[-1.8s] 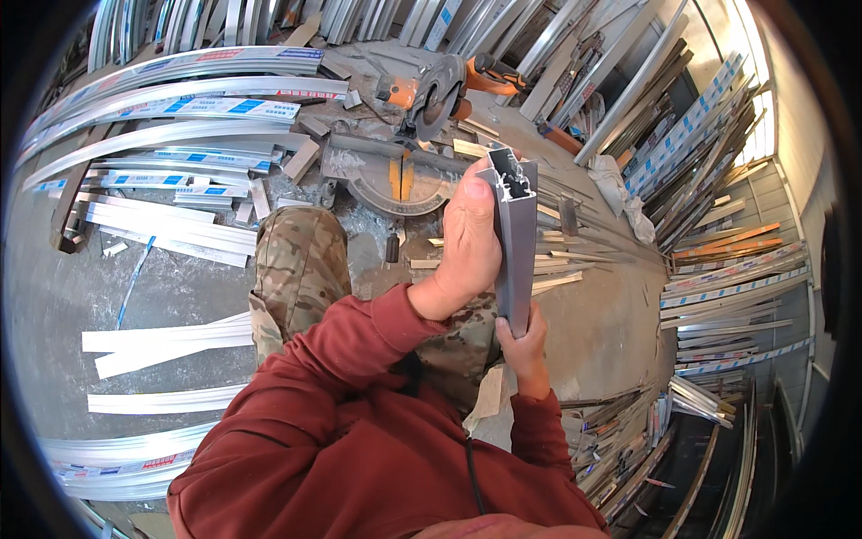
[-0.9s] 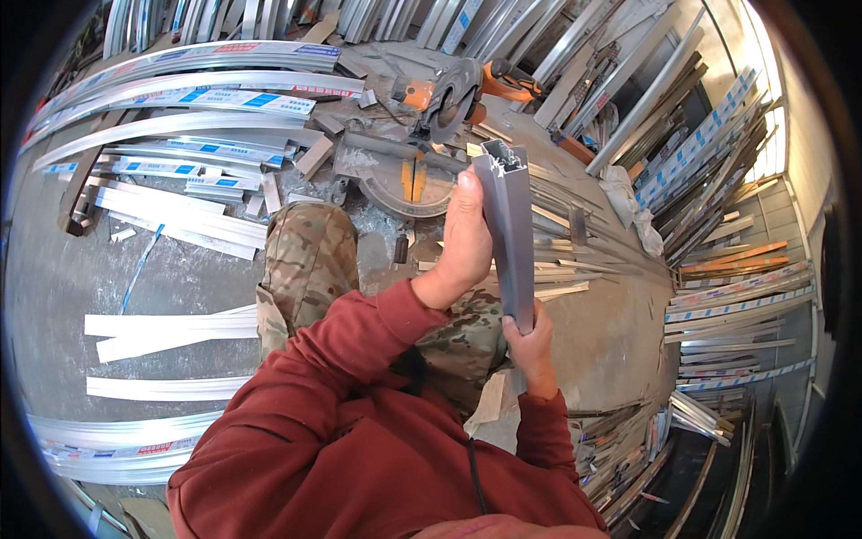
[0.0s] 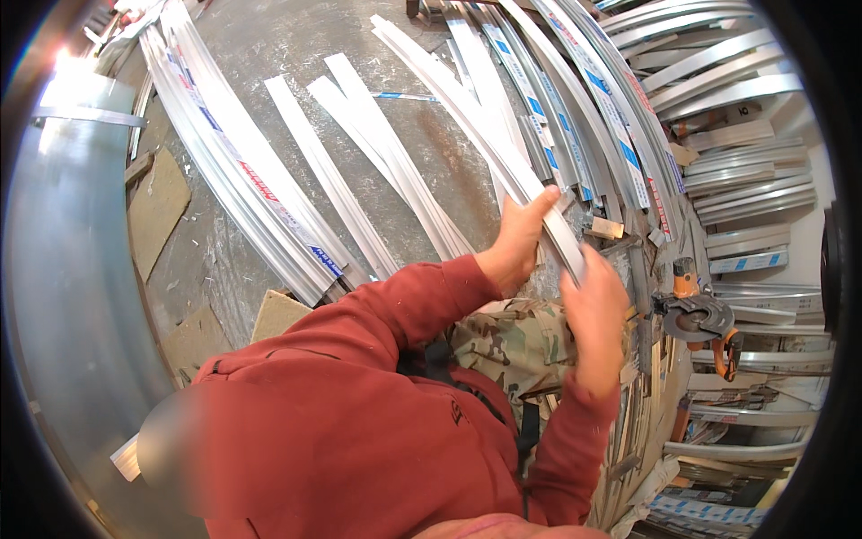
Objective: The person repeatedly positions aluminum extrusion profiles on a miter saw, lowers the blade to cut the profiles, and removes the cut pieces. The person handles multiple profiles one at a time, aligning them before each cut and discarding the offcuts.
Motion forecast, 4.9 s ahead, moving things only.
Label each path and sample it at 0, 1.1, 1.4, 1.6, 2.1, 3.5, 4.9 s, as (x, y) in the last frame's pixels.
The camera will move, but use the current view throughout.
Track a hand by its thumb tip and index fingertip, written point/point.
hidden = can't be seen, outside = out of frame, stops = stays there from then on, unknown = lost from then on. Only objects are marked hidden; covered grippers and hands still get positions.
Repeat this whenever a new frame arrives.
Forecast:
grey-white aluminum profile: (496, 146) (427, 126) stops
silver grooved aluminum profile: (393, 159) (393, 159) (398, 163) (394, 132) (741, 301) (578, 403) (598, 406)
silver aluminum profile: (382, 164) (382, 164) (401, 170) (411, 153) (736, 333) (596, 400) (636, 395)
left hand: (554, 187)/(546, 182) (425, 200)/(397, 210) (417, 185)/(398, 186) (419, 158)/(405, 155) (746, 297)/(738, 261) (614, 363)/(615, 356) (615, 375)/(612, 397)
right hand: (569, 272)/(586, 248) (555, 295)/(561, 280) (556, 291)/(561, 277) (568, 277)/(578, 261) (758, 306)/(798, 292) (502, 450)/(508, 451) (735, 337)/(736, 343)

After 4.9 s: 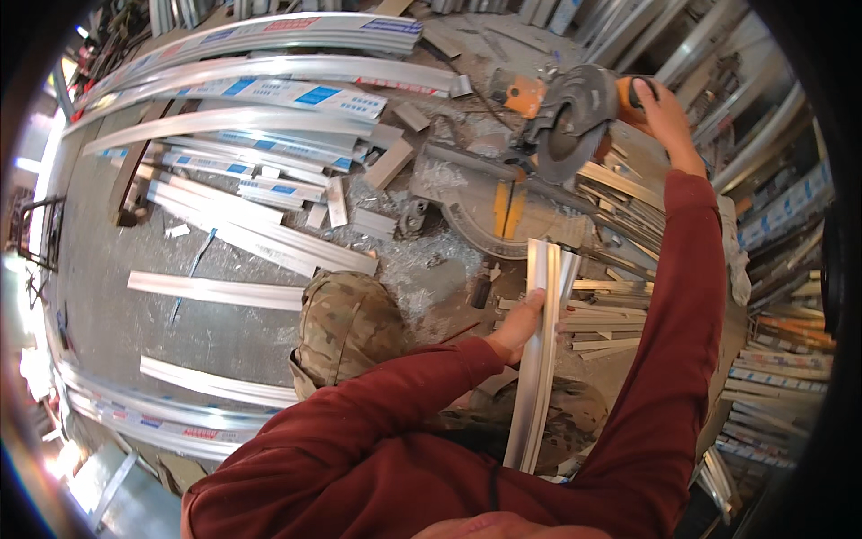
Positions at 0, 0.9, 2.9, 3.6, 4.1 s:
orange and grey miter saw: (572, 119) (564, 153) stops
left hand: (539, 287)/(562, 304) (528, 280)/(550, 293) (529, 253)/(555, 284) (538, 296)/(549, 297) (540, 297)/(550, 299)
right hand: (637, 81)/(649, 80) (618, 144)/(632, 166) (614, 153)/(629, 179) (612, 156)/(628, 185) (613, 162)/(624, 182)

